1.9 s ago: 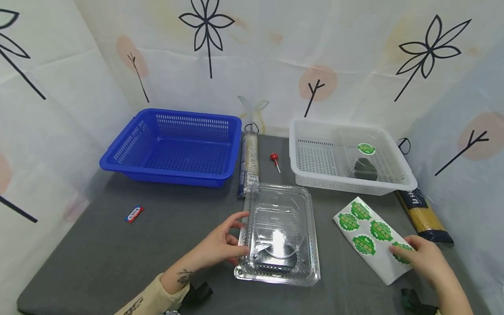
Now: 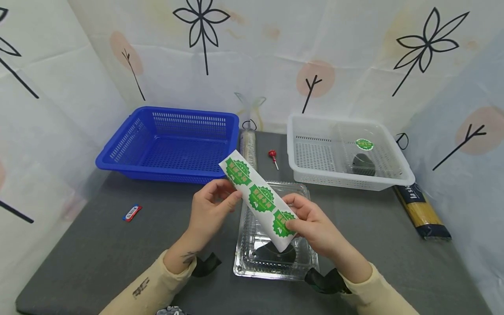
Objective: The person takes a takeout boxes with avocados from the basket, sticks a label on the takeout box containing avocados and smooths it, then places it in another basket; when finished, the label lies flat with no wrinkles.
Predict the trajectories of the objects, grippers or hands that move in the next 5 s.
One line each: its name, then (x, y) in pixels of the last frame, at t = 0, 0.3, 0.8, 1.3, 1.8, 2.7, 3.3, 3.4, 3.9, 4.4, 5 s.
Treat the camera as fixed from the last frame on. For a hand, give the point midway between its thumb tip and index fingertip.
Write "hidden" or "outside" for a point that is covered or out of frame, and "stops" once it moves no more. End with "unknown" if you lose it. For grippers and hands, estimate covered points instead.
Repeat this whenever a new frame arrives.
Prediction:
white sheet of green labels: (259, 200) (261, 199) (261, 202) (265, 205) (268, 208) (273, 210) (300, 193) (313, 193) (363, 223) (363, 240) (363, 240)
round green label: hidden hidden hidden hidden hidden hidden (215, 194) (219, 193) (230, 192) (237, 190) (268, 199)
left hand: (234, 192) (234, 193) (235, 196) (231, 201) (226, 206) (222, 208) (198, 195) (200, 193) (213, 191) (222, 193) (252, 207)
right hand: (277, 217) (277, 218) (276, 222) (281, 216) (287, 211) (292, 207) (323, 198) (335, 198) (382, 228) (378, 213) (278, 212)

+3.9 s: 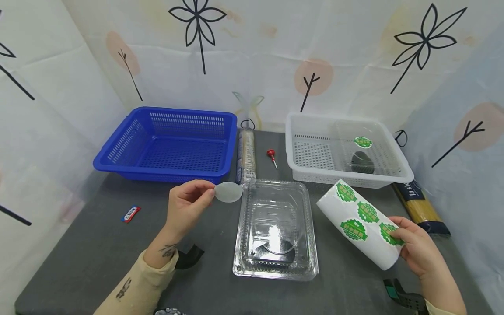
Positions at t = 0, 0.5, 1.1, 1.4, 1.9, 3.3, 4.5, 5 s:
clear takeout box with avocado: (276, 229) (276, 229) (276, 229) (276, 229) (276, 229) (276, 229) (277, 233) (296, 207)
white sheet of green labels: (361, 222) (360, 239) stops
round green label: (228, 192) (235, 190) (266, 198) (275, 212) (276, 216) (276, 215) (279, 218) (297, 187)
left hand: (210, 191) (220, 193) (250, 207) (259, 221) (264, 229) (241, 218) (247, 232) (259, 200)
right hand: (381, 226) (377, 211) (276, 212) (284, 222) (281, 227) (384, 172) (401, 173) (401, 173)

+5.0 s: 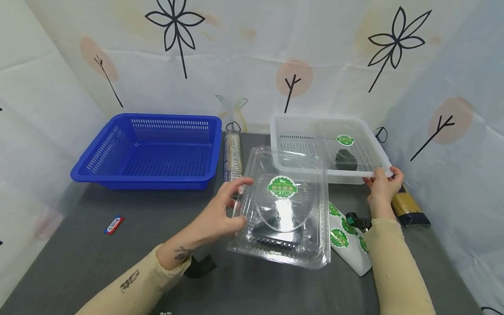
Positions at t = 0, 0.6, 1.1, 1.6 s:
clear takeout box with avocado: (283, 207) (304, 129) (306, 137) (308, 142)
round green label: (283, 186) (300, 114) (305, 121) (308, 127)
left hand: (245, 201) (275, 125) (286, 125) (290, 130)

